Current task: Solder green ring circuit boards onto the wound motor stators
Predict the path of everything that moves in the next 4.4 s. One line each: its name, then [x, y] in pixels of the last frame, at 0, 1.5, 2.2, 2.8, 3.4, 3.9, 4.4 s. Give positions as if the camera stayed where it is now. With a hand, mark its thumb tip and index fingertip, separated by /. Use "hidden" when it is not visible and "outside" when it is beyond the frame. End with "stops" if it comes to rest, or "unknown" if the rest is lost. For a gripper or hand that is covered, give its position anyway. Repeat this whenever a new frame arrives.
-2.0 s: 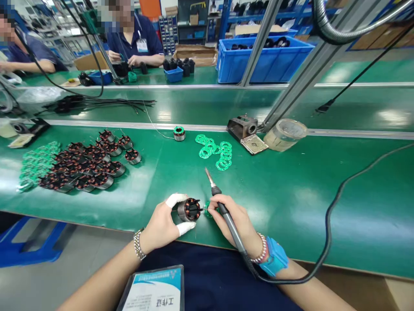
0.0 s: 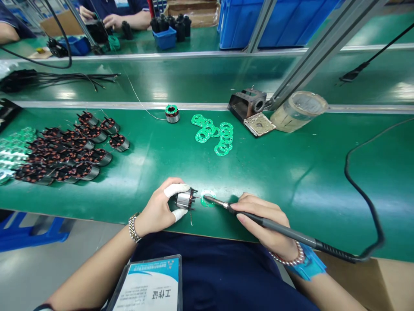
soldering iron: [265, 223] [247, 207] [219, 206] [208, 205] [210, 206] stops
green ring circuit board: [208, 200] [220, 197] [199, 196] [191, 199] stops
left hand: [183, 206]/[190, 191] [193, 207]/[193, 183] [195, 207]/[191, 183] [193, 207]/[192, 183] [192, 207]/[191, 182] [189, 205]/[191, 184] [192, 211]/[191, 179]
right hand: [237, 212]/[228, 210] [221, 195]/[223, 185] [195, 204]/[195, 184] [184, 210]/[186, 188] [187, 208]/[186, 190] [187, 205]/[188, 191] [188, 207]/[191, 190]

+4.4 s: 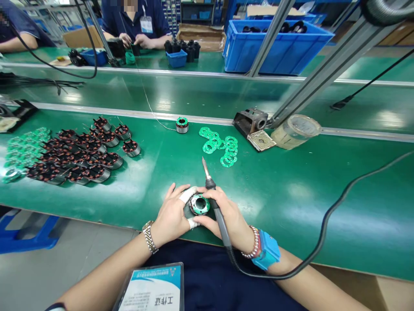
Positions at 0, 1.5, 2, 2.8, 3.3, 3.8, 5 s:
soldering iron: [219, 216] [207, 215] [214, 218] [211, 214] [213, 216] [255, 234] [228, 221]
left hand: [199, 219]/[199, 187] [180, 219]/[192, 196] [192, 202]/[192, 202] [198, 200]/[193, 203] [199, 201]/[194, 202] [198, 202]/[191, 202] [188, 212]/[192, 209]
right hand: [197, 214]/[202, 197] [194, 218]/[192, 199] [203, 218]/[196, 201] [203, 203]/[193, 202] [204, 204]/[196, 200] [230, 222]/[220, 213] [207, 216]/[200, 202]

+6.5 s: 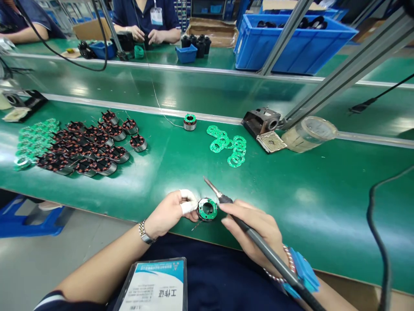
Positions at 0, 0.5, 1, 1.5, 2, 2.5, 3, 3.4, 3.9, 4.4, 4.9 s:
soldering iron: [256, 238] [270, 243] [269, 238] [231, 221] [230, 220] [227, 220] [266, 246] [265, 248] [270, 243] [223, 218] [222, 218]
left hand: [203, 203]/[197, 206] [201, 204]/[197, 206] [202, 203]/[196, 206] [193, 218]/[199, 217] [205, 209]/[196, 211] [204, 204]/[197, 208] [200, 204]/[196, 206] [200, 204]/[195, 207] [200, 202]/[196, 206] [196, 203]/[197, 199] [191, 207]/[197, 206]
right hand: [226, 215]/[219, 210] [237, 225]/[227, 222] [235, 218]/[228, 212] [214, 214]/[205, 207] [210, 209]/[208, 202] [211, 208]/[206, 205] [240, 228]/[229, 223] [238, 230]/[225, 224] [242, 225]/[234, 216] [204, 218]/[204, 199] [204, 217]/[204, 198]

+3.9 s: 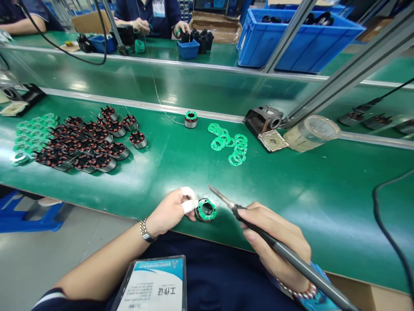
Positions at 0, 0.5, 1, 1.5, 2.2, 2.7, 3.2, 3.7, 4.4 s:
soldering iron: [272, 243] [223, 217] [222, 217] [225, 210] [232, 216] [230, 214] [231, 216] [232, 214] [250, 188]
wound motor stator: [205, 210] [206, 208] [207, 209] [206, 203] [211, 208] [210, 207] [210, 207] [211, 206] [193, 154]
green ring circuit board: [206, 208] [207, 207] [208, 207] [208, 200] [213, 207] [212, 206] [212, 206] [212, 204] [194, 150]
left hand: [201, 201]/[196, 204] [196, 201]/[197, 197] [191, 205]/[197, 204] [195, 214]/[200, 199] [194, 201]/[199, 203] [196, 208]/[202, 205] [193, 208]/[199, 197] [199, 198]/[200, 201] [196, 163]/[197, 130]
right hand: [243, 224]/[235, 215] [204, 216]/[204, 197] [204, 215]/[204, 197] [204, 210]/[206, 192] [213, 216]/[212, 198] [211, 214]/[212, 197] [213, 213]/[213, 194] [212, 213]/[212, 197] [227, 190]/[233, 171]

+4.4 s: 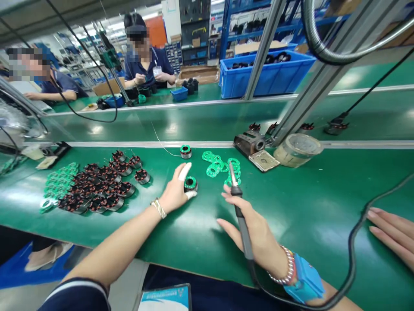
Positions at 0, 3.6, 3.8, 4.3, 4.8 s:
soldering iron: [241, 216] hidden hidden hidden [279, 195]
wound motor stator: [190, 185] [153, 126] stops
green ring circuit board: [190, 181] [153, 122] stops
wound motor stator: hidden [244, 130] [247, 128] [227, 127] [201, 125]
wound motor stator: hidden [270, 127] [270, 127] [261, 129] [209, 125]
left hand: [195, 193]/[191, 163] [248, 132]/[248, 129] [251, 133]/[252, 129] [259, 132]/[256, 131] [209, 129]/[208, 127]

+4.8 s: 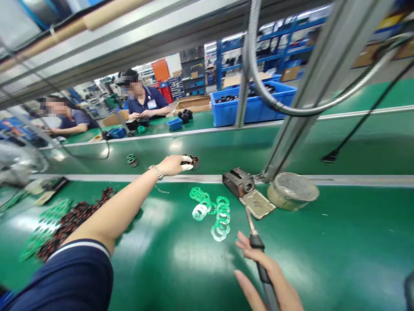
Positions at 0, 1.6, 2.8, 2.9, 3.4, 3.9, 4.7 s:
soldering iron: [261, 263] [213, 310] outside outside outside outside outside
wound motor stator: [186, 162] [167, 290] [165, 310] [166, 307] [169, 304] stops
wound motor stator: [194, 162] [140, 215] stops
left hand: [193, 167]/[194, 163] [143, 301]/[150, 265] outside/[167, 299] outside/[168, 297] outside/[172, 295] stops
right hand: [239, 269]/[241, 250] outside/[197, 293] outside outside outside outside outside

